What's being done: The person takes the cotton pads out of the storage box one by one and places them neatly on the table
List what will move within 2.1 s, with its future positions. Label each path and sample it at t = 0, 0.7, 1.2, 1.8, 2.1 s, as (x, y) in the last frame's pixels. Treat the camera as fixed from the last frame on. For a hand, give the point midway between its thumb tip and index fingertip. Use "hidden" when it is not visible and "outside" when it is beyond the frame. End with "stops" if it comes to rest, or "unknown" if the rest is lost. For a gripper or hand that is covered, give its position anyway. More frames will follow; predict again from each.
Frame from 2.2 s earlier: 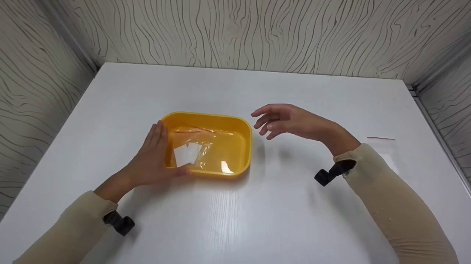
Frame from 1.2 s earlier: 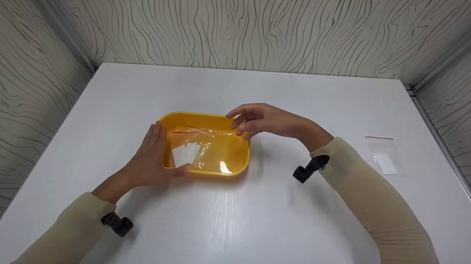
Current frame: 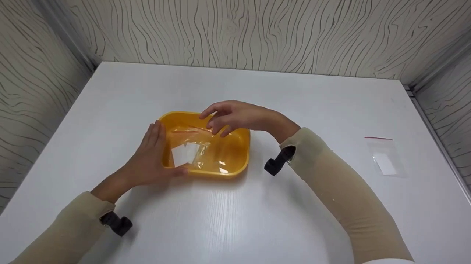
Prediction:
right hand: (212, 129) (200, 130) (199, 128) (199, 133) (197, 138)

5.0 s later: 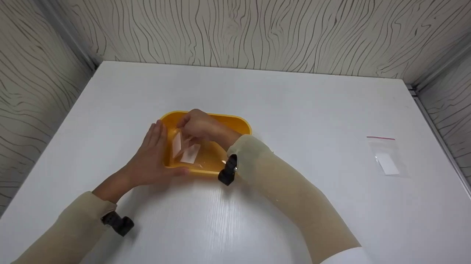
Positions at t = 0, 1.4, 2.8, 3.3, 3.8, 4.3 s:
clear zip bag with white cotton pad: (179, 142) (183, 140) (198, 134) (203, 130) (215, 130) (233, 131)
right hand: (185, 137) (188, 134) (205, 131) (213, 128) (225, 128) (243, 130)

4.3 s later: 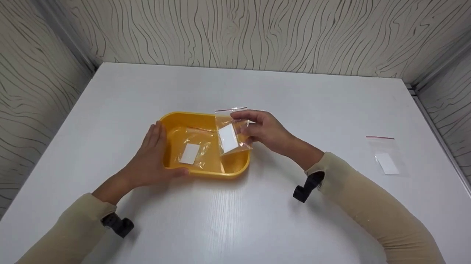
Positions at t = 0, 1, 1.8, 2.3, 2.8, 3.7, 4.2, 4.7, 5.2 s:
clear zip bag with white cotton pad: (232, 132) (257, 135) (275, 139) (287, 139) (301, 139) (334, 140) (343, 147) (347, 150) (350, 150)
right hand: (242, 131) (266, 134) (284, 139) (296, 139) (310, 139) (342, 140) (350, 145) (360, 141) (366, 139)

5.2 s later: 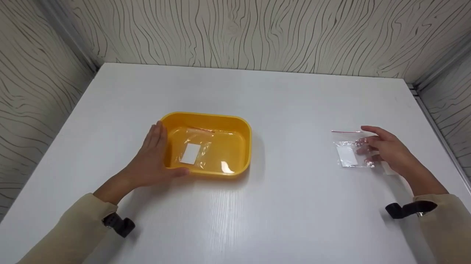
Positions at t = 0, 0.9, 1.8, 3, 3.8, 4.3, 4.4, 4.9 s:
right hand: (368, 139) (372, 144) (379, 139) (368, 135) (359, 139) (357, 139) (356, 139) (351, 139)

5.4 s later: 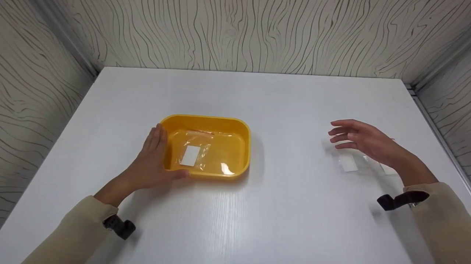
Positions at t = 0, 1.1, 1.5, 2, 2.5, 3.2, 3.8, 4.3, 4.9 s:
right hand: (344, 137) (329, 133) (322, 131) (313, 131) (304, 130) (291, 132) (279, 134) (270, 135) (259, 137)

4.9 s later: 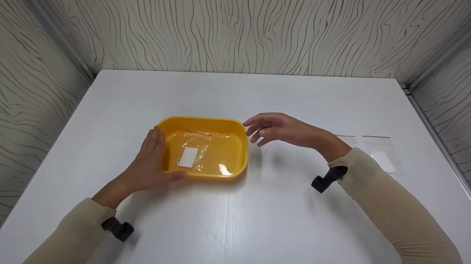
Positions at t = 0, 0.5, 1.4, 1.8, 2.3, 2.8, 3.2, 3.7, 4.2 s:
right hand: (256, 137) (248, 138) (229, 140) (224, 141) (218, 140) (215, 140) (210, 143) (207, 146) (207, 146)

